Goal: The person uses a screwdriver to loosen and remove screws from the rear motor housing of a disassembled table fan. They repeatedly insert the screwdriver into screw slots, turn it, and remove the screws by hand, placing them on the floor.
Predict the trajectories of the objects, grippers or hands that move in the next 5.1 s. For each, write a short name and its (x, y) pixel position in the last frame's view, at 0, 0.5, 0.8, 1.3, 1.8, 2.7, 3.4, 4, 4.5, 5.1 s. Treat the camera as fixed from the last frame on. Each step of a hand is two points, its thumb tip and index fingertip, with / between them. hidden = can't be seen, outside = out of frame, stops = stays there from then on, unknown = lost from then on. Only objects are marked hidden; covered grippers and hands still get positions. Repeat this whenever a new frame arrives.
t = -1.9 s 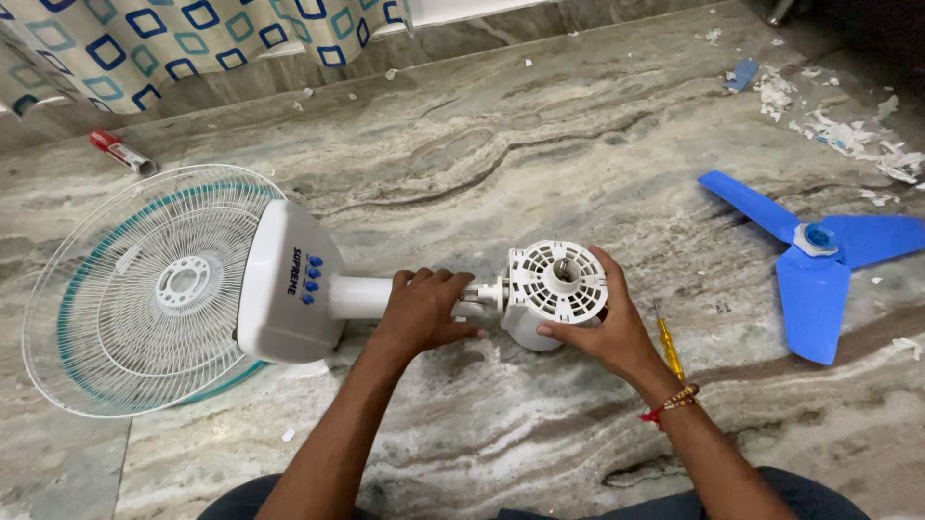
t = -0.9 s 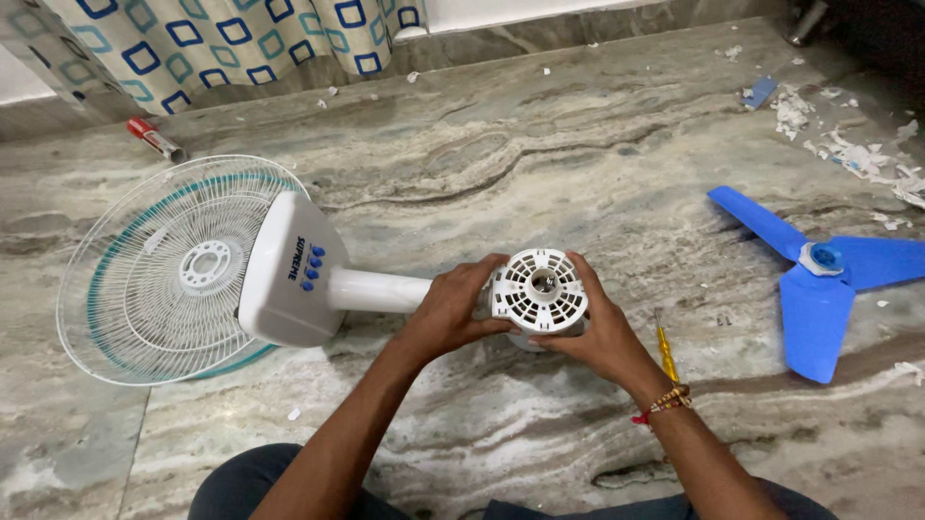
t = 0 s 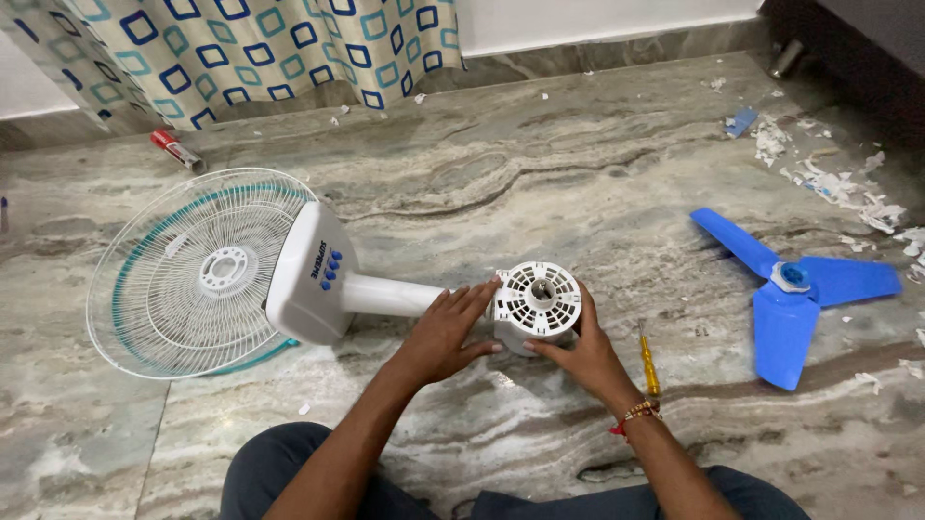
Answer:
yellow screwdriver: (647, 361) (647, 361) (648, 359) (648, 356) (641, 290) (565, 310) (542, 311) (526, 299) (539, 299) (557, 311)
left hand: (501, 350)/(496, 281) (504, 330)/(492, 264) (508, 331)/(508, 264) (509, 333)/(506, 266) (510, 332)/(507, 266) (508, 331)/(510, 264) (512, 338)/(509, 268) stops
right hand: (529, 346)/(573, 278) (534, 346)/(583, 276) (579, 352)/(588, 283) (644, 376)/(664, 368) (641, 295)/(648, 286) (569, 309)/(568, 301) (537, 318)/(543, 304) (519, 306)/(525, 296) (534, 301)/(539, 300) (561, 307)/(557, 308)

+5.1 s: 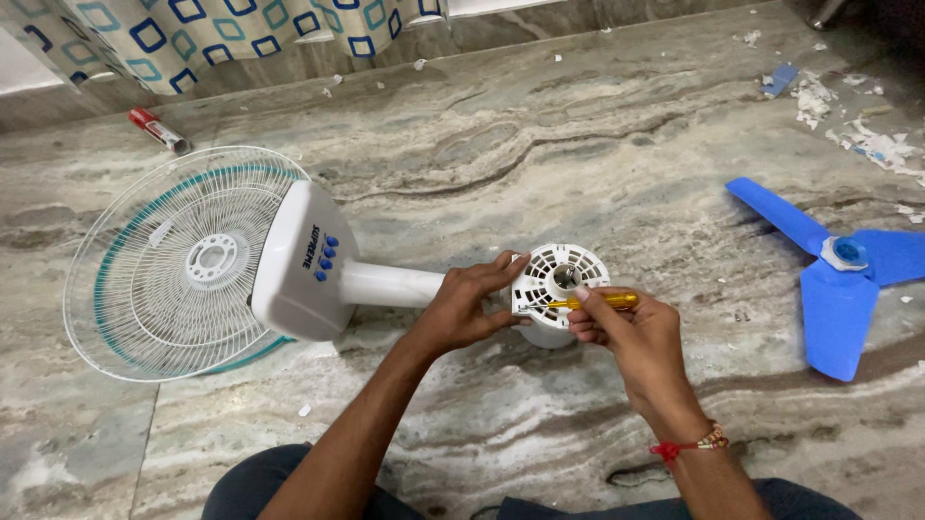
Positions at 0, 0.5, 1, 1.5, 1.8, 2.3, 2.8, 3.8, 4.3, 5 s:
yellow screwdriver: (585, 303) (621, 292) (653, 279) (675, 303) (675, 301) (664, 302) (618, 311) (621, 308) (644, 303) (595, 326)
left hand: (528, 331)/(530, 257) (528, 329)/(529, 254) (529, 330)/(529, 257) (528, 332)/(531, 252) (529, 327)/(531, 254) (521, 317)/(527, 254) (522, 315)/(529, 258) (520, 314)/(529, 261) (538, 343)/(525, 237) (526, 329)/(546, 250)
right hand: (586, 297)/(581, 296) (639, 281)/(625, 290) (676, 266)/(661, 270) (690, 261)/(678, 283) (691, 263)/(676, 278) (638, 286)/(630, 268) (581, 319)/(596, 251) (575, 320)/(586, 263) (604, 297)/(609, 268) (557, 336)/(619, 260)

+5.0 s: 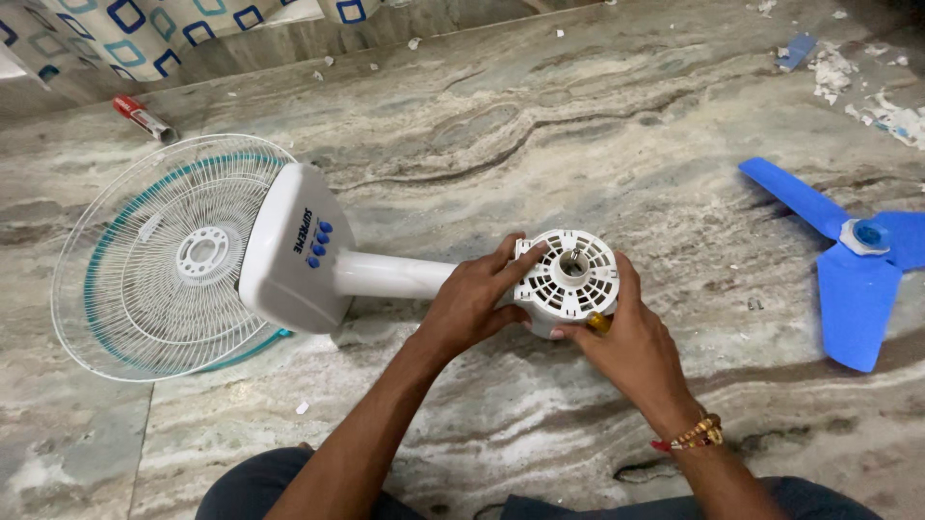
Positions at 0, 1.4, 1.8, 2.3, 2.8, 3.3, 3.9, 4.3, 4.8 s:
yellow screwdriver: (598, 322) (678, 296) (644, 280) (630, 290) stops
left hand: (526, 325)/(546, 243) (560, 321)/(535, 229) (555, 321)/(536, 236) stops
right hand: (559, 333)/(624, 252) (706, 261)/(668, 282) (660, 268)/(656, 268) (638, 276)/(642, 279) (625, 280)/(631, 278) (623, 280)/(628, 278) (640, 273)/(641, 290) (638, 273)/(641, 288) (636, 266)/(638, 278)

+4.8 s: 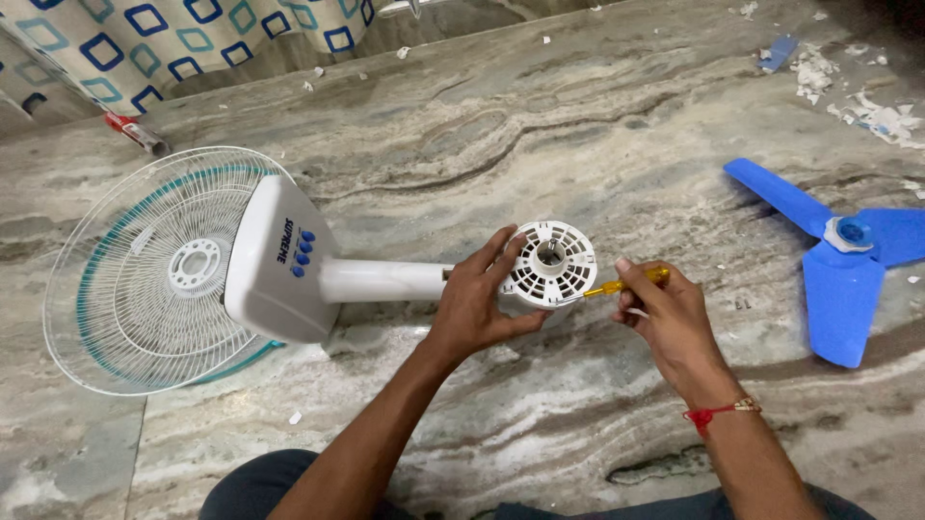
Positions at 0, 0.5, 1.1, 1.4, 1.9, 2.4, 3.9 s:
white table fan body: (393, 280) (393, 279) (394, 280) (396, 282) (401, 284) (395, 283) (431, 234)
yellow screwdriver: (614, 286) (611, 283) (610, 287) (622, 283) (663, 283) (586, 309) (665, 276)
left hand: (544, 320)/(524, 234) (541, 318)/(525, 232) (547, 317)/(524, 230) (538, 322)/(511, 226) (498, 335)/(452, 312) (410, 336)/(389, 258) (544, 319)/(478, 251)
right hand: (624, 266)/(627, 278) (626, 260)/(620, 270) (627, 257)/(618, 269) (637, 253)/(628, 265) (658, 250)/(657, 262) (551, 327)/(590, 227) (635, 263)/(637, 247)

